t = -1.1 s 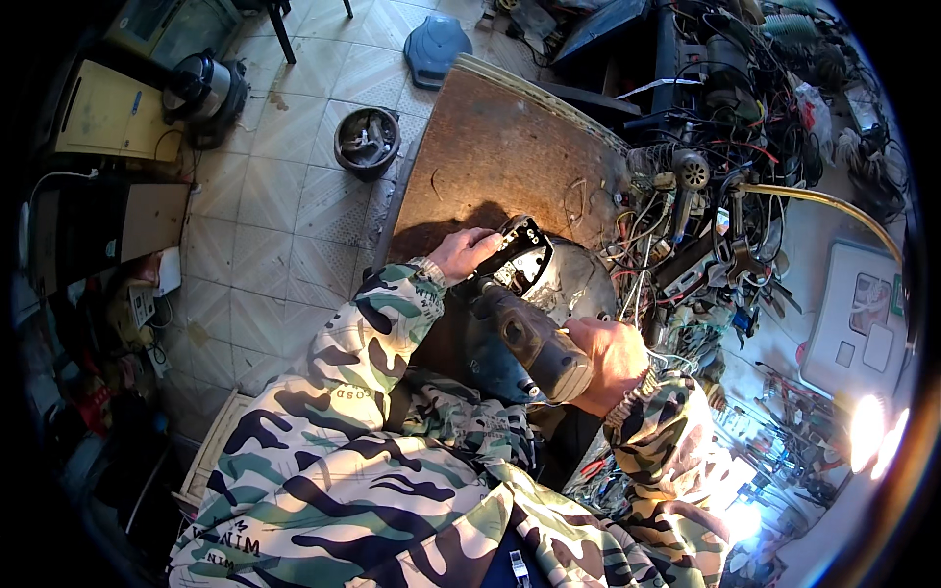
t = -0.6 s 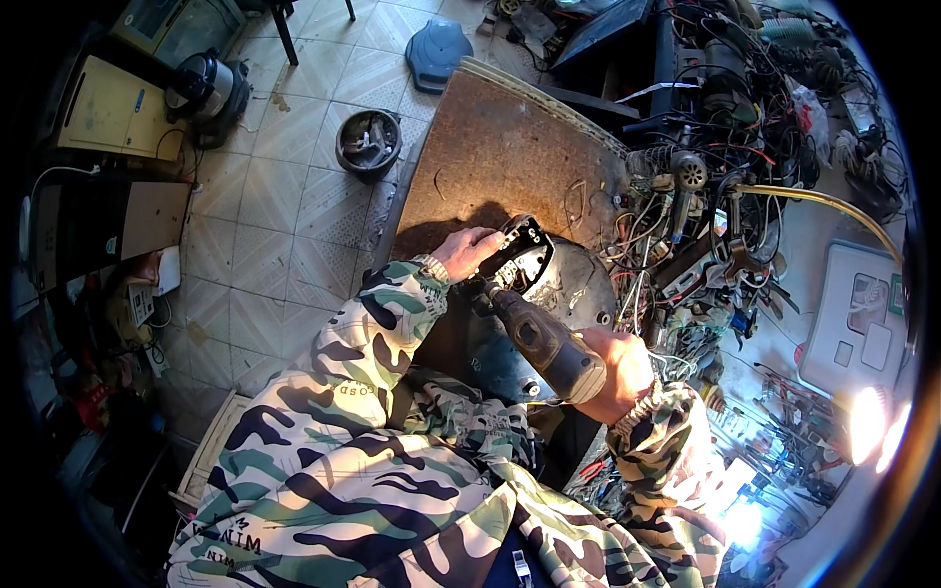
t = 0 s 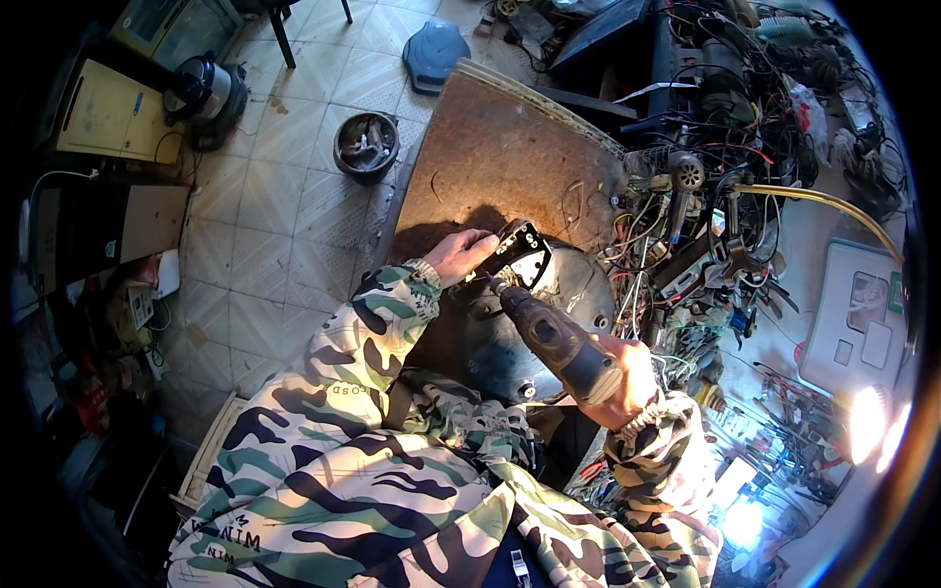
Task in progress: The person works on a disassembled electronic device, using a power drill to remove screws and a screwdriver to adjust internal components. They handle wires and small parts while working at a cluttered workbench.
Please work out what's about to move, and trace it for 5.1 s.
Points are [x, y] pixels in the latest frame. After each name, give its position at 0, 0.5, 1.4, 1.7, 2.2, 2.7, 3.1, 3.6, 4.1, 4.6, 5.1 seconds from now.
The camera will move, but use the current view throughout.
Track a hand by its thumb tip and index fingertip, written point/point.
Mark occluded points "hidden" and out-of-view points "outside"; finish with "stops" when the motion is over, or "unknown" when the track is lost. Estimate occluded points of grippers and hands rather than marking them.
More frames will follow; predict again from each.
yellow and black cordless drill: [565, 347] [631, 344] [652, 354] [646, 358] [550, 381] [541, 384] [535, 380] [520, 380] [495, 373] [506, 377] [515, 381]
left hand: [493, 240]/[494, 245] [503, 241]/[516, 217] [581, 237]/[577, 226] [577, 207]/[572, 197] [461, 267]/[449, 263] [467, 266]/[457, 270] [470, 266]/[459, 273] [471, 266]/[457, 274] [474, 272]/[466, 275] stops
right hand: [565, 374]/[574, 352] [606, 380]/[615, 342] [630, 377]/[640, 355] [625, 383]/[636, 357] [549, 403]/[554, 381] [540, 399]/[542, 376] [537, 399]/[542, 380] [529, 403]/[540, 373] [508, 394]/[539, 365] [516, 404]/[546, 378] [525, 407]/[547, 380]

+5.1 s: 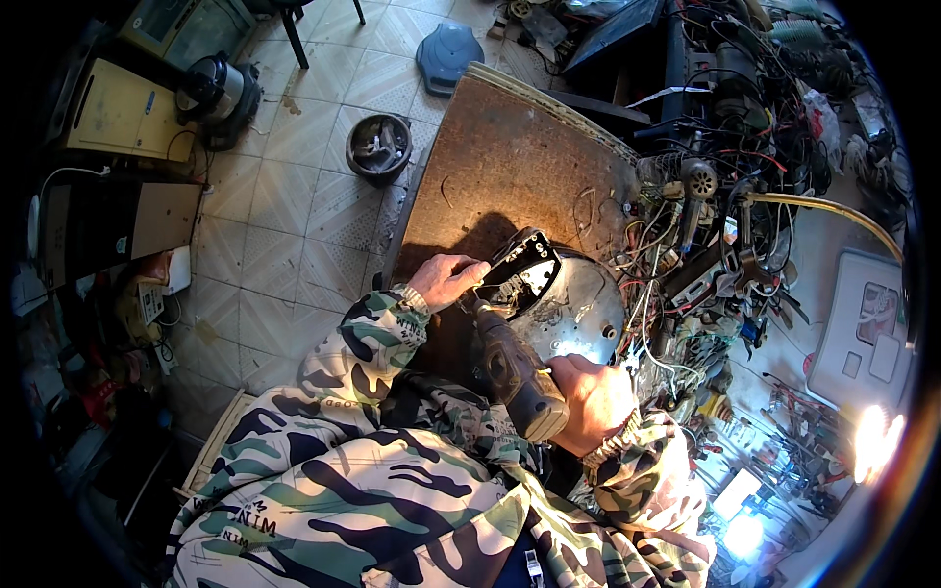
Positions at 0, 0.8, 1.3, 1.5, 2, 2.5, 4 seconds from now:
yellow and black cordless drill: [519, 378] [524, 380] [616, 400] [624, 399] [636, 402] [626, 429] [611, 430]
left hand: [486, 267]/[475, 271] [482, 264]/[471, 270] [485, 263]/[493, 256] [520, 279]/[526, 274] [589, 252]/[584, 250] [594, 221]/[588, 212] [495, 252]/[500, 238]
right hand: [529, 404]/[551, 377] [534, 411]/[548, 373] [586, 428]/[595, 396] [596, 425]/[603, 395] [608, 430]/[605, 409] [602, 447]/[606, 426] [593, 437]/[589, 425]

